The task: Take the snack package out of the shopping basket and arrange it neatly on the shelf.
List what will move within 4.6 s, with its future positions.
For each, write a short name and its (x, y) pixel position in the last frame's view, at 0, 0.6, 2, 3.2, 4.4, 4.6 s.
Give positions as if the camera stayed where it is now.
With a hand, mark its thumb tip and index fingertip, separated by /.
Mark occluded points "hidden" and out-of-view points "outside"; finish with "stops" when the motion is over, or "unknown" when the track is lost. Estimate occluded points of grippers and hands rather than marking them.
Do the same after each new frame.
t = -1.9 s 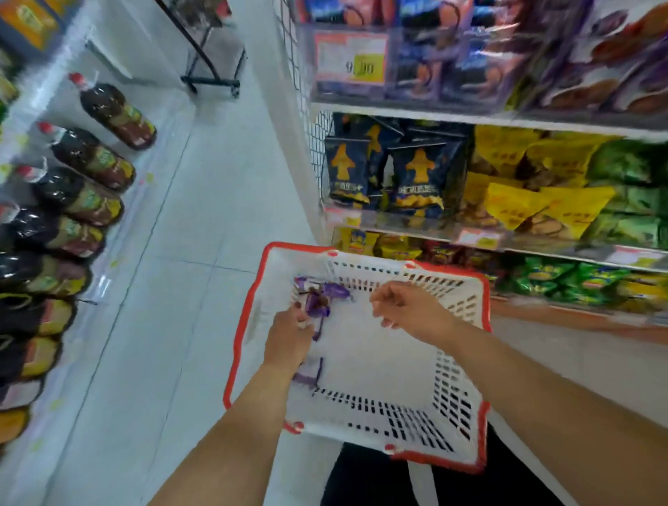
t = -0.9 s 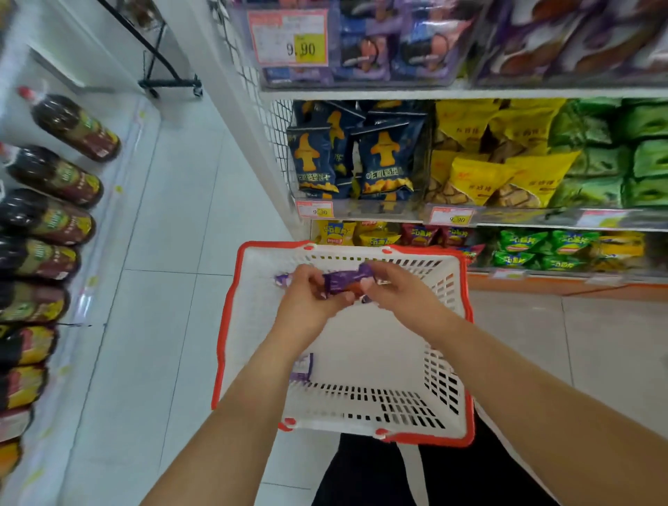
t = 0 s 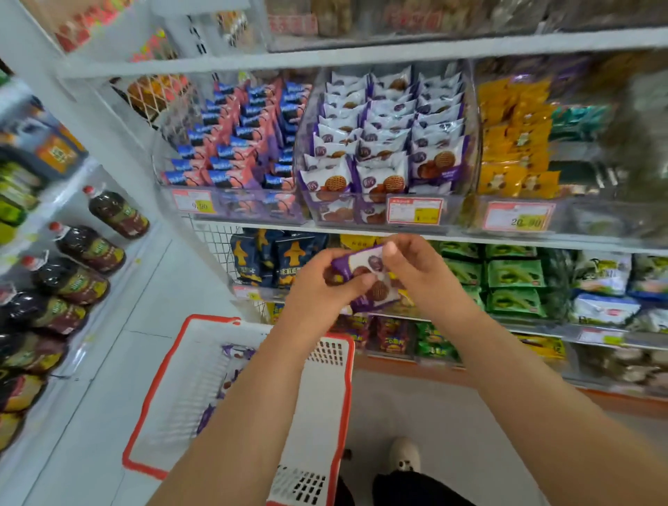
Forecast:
purple and white cookie packet: (367, 279) (432, 113) (433, 165) hidden hidden hidden
purple and white cookie packet: (237, 370) (237, 370) (237, 370) (237, 370) (233, 341) (265, 320)
left hand: (373, 273)/(360, 253) (431, 129)/(430, 88) (427, 158)/(426, 154) (184, 391)/(190, 384) (212, 345)/(212, 323) (251, 324)/(249, 303)
right hand: (372, 245)/(372, 250) (487, 141)/(505, 118) (464, 194)/(469, 179) (248, 395)/(253, 392) (237, 329)/(226, 334) (262, 302)/(273, 293)

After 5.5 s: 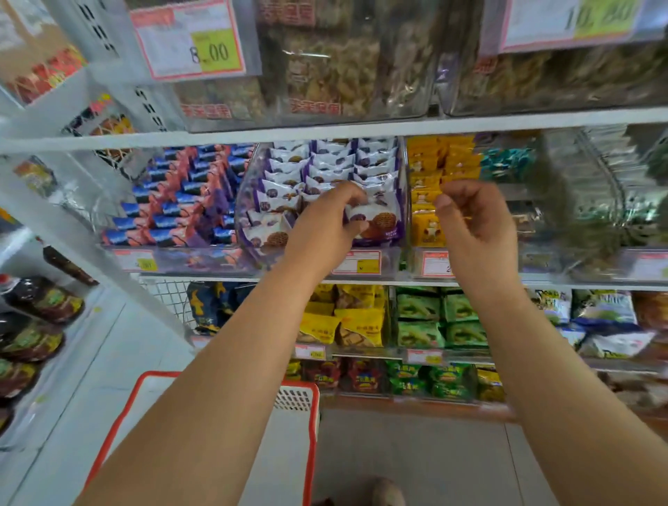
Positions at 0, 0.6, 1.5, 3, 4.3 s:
purple and white cookie packet: (373, 220) (365, 231) (361, 234) (330, 249) (330, 249)
purple and white cookie packet: (208, 413) (208, 413) (208, 413) (208, 413) (191, 400)
left hand: (363, 220)/(363, 201) (323, 238)/(322, 218) (312, 250)/(337, 209) (120, 441)/(125, 425) (160, 417)/(152, 402)
right hand: (442, 198)/(444, 189) (381, 237)/(372, 218) (377, 234)/(374, 229) (218, 416)/(213, 417) (196, 381)/(179, 395)

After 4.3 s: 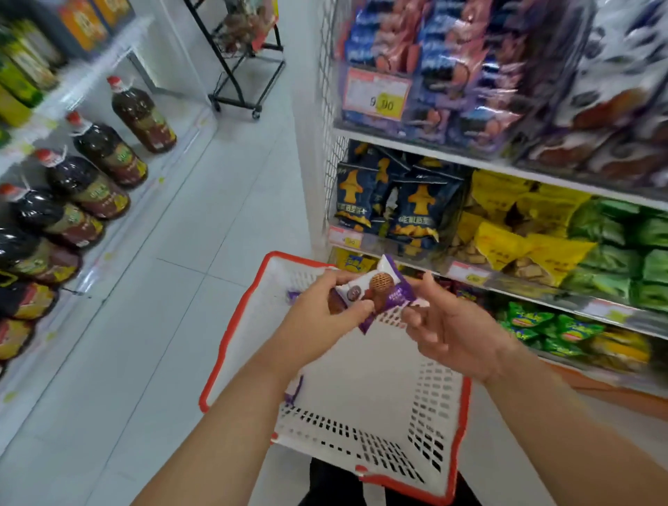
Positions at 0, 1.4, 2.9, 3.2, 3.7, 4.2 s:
purple and white cookie packet: (375, 292) outside outside stops
purple and white cookie packet: (293, 389) (293, 389) (293, 389) (293, 389) (276, 383) (282, 369)
left hand: (370, 302)/(362, 283) (579, 124)/outside (393, 223)/(391, 195) (245, 344)/(247, 325) (234, 359)/(227, 335) (237, 351)/(237, 334)
right hand: (420, 272)/(387, 283) outside (479, 231)/(482, 223) (324, 369)/(325, 362) (280, 388)/(291, 371) (283, 377)/(282, 363)

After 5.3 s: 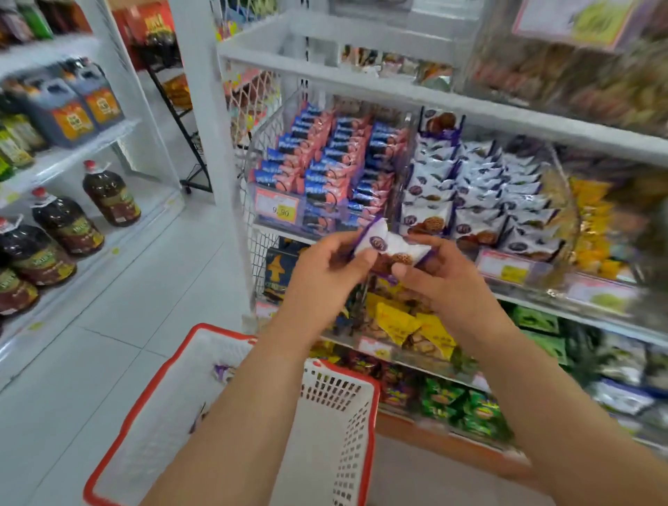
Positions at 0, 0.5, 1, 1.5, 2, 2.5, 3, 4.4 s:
purple and white cookie packet: (390, 251) (472, 135) (441, 125) (441, 128) (442, 130) (427, 134) hidden hidden
purple and white cookie packet: (204, 419) (204, 419) (204, 419) (204, 419) (204, 419) (204, 419) (204, 419) (256, 340)
left hand: (372, 249)/(374, 234) (418, 222)/(397, 178) (406, 223)/(398, 175) (405, 225)/(397, 177) (405, 225)/(397, 178) (335, 270)/(337, 248) (134, 406)/(140, 391) (254, 346)/(252, 334)
right hand: (389, 266)/(398, 241) (467, 137)/(472, 142) (436, 130)/(450, 128) (439, 130)/(455, 141) (450, 133)/(471, 142) (364, 241)/(364, 231) (217, 426)/(220, 416) (263, 348)/(263, 337)

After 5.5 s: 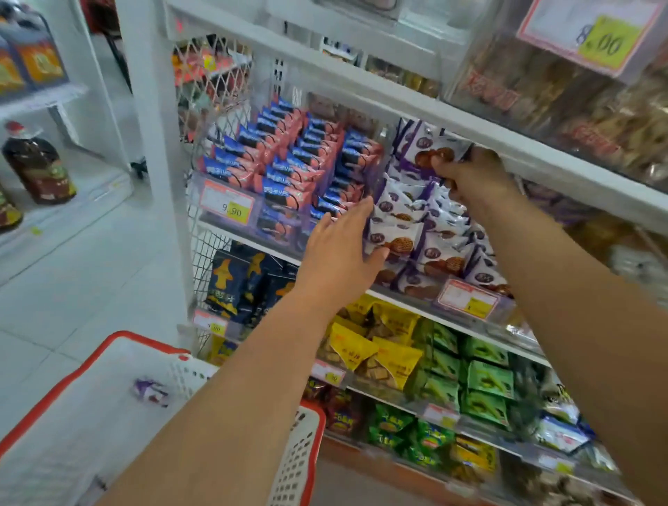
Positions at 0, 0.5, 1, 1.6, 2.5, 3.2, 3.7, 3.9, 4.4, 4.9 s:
purple and white cookie packet: (433, 150) (417, 151) (417, 155) (417, 155) (417, 155) (417, 155) (417, 155) hidden hidden hidden
purple and white cookie packet: (94, 487) (94, 487) hidden hidden (99, 484) (246, 342) (438, 199) (439, 157) (413, 158) (418, 154)
left hand: (386, 242)/(368, 189) (384, 244)/(370, 191) (382, 253)/(371, 193) (88, 491)/(103, 464) outside (255, 357)/(247, 310) (386, 230)/(361, 185) (381, 260)/(359, 205) (372, 262)/(357, 201) (371, 264)/(358, 205)
right hand: (429, 157)/(443, 156) (419, 155)/(428, 172) (416, 190)/(438, 180) (145, 457)/(148, 450) (107, 489)/(115, 489) (265, 351)/(278, 314) (423, 209)/(434, 215) (431, 166)/(441, 172) (406, 165)/(431, 166) (422, 184)/(443, 179)

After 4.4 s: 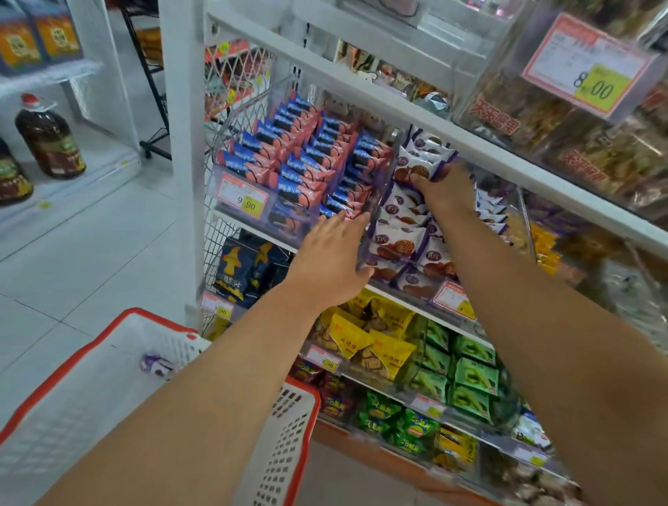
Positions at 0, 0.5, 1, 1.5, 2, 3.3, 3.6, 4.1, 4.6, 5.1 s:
purple and white cookie packet: (158, 366) (158, 366) (158, 366) (154, 365) (127, 383) (422, 175) (420, 182) (423, 190) stops
left hand: (374, 262)/(365, 204) (373, 263)/(365, 207) (161, 388)/(173, 376) (91, 417)/(95, 400) (116, 352)/(137, 361) (383, 190)/(397, 171) (410, 188)/(418, 149) (418, 191)/(419, 141) (419, 189)/(424, 162) (418, 187)/(420, 161)
right hand: (413, 171)/(437, 173) (427, 191)/(447, 187) (192, 395)/(189, 392) (152, 391)/(159, 370) (160, 400)/(148, 391) (420, 180)/(435, 174) (419, 184)/(439, 175) (440, 169)/(429, 163) (436, 143)/(438, 146) (447, 171)/(444, 162)

